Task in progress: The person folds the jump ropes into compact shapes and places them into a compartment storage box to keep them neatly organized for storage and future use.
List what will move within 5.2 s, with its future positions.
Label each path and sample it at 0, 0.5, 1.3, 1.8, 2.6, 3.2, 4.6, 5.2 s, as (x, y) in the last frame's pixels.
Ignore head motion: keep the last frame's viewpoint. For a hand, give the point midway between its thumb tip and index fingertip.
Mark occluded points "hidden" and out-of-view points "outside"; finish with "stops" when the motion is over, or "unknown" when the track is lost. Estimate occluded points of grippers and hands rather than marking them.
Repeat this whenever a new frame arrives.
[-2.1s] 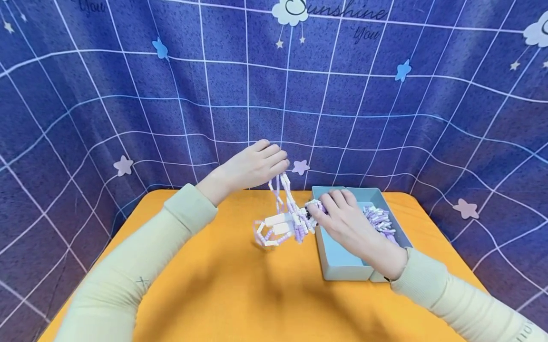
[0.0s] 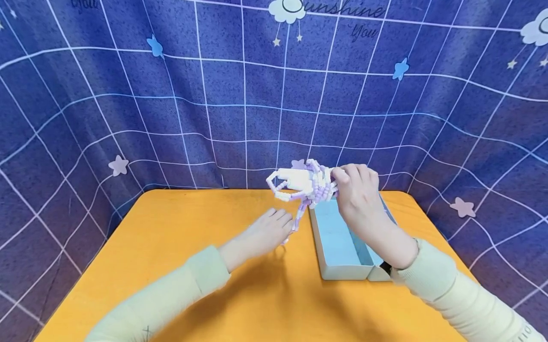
purple and white beaded jump rope: (316, 183) (326, 168) (322, 182) (305, 202) (301, 230) (309, 221) (307, 180) (299, 178)
left hand: (285, 230) (280, 243) (282, 225) (273, 185) (257, 154) (254, 162) (272, 216) (280, 242)
right hand: (335, 177) (344, 167) (339, 178) (322, 194) (313, 213) (324, 205) (323, 179) (315, 176)

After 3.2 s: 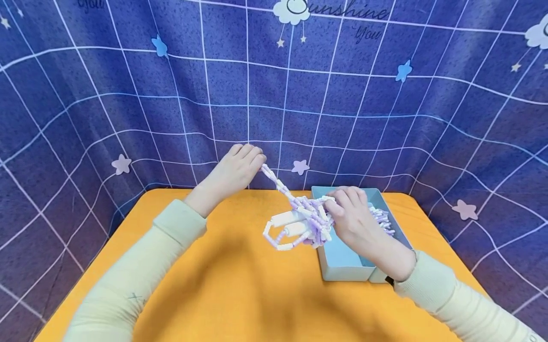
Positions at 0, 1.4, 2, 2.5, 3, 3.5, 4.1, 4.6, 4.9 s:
purple and white beaded jump rope: (312, 221) (310, 180) (302, 178) (301, 189) (301, 207) (286, 230) (290, 230) (292, 228) (298, 223)
left hand: (257, 162) (274, 216) (283, 242) (279, 242) (288, 217) (280, 196) (279, 203) (281, 204) (283, 208)
right hand: (327, 205) (326, 180) (318, 177) (317, 185) (307, 202) (297, 216) (301, 214) (305, 213) (309, 210)

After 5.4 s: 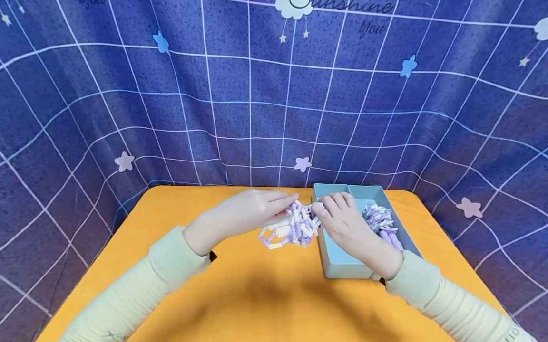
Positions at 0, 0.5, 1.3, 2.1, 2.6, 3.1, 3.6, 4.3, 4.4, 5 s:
purple and white beaded jump rope: (301, 224) (302, 224) (303, 229) (302, 233) (302, 231) (305, 230) stops
left hand: (286, 208) (283, 207) (284, 208) (284, 210) (283, 207) (285, 212) (281, 221) (281, 215) stops

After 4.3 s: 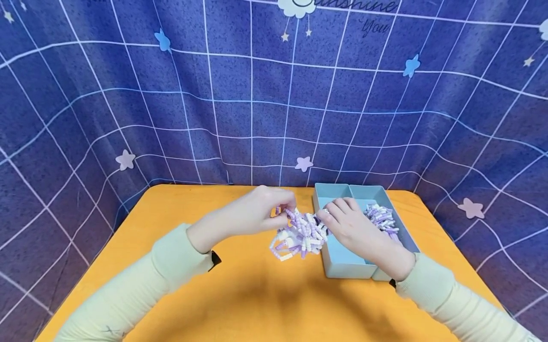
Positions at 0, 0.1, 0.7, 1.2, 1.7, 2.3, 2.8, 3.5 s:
purple and white beaded jump rope: (308, 233) (308, 233) (308, 230) (306, 225) (313, 214) (328, 193) (332, 197) (337, 209)
left hand: (282, 215) (281, 214) (280, 212) (284, 201) (282, 198) (260, 192) (252, 217) (247, 231)
right hand: (318, 216) (317, 217) (320, 217) (321, 216) (327, 215) (335, 209) (333, 213) (334, 223)

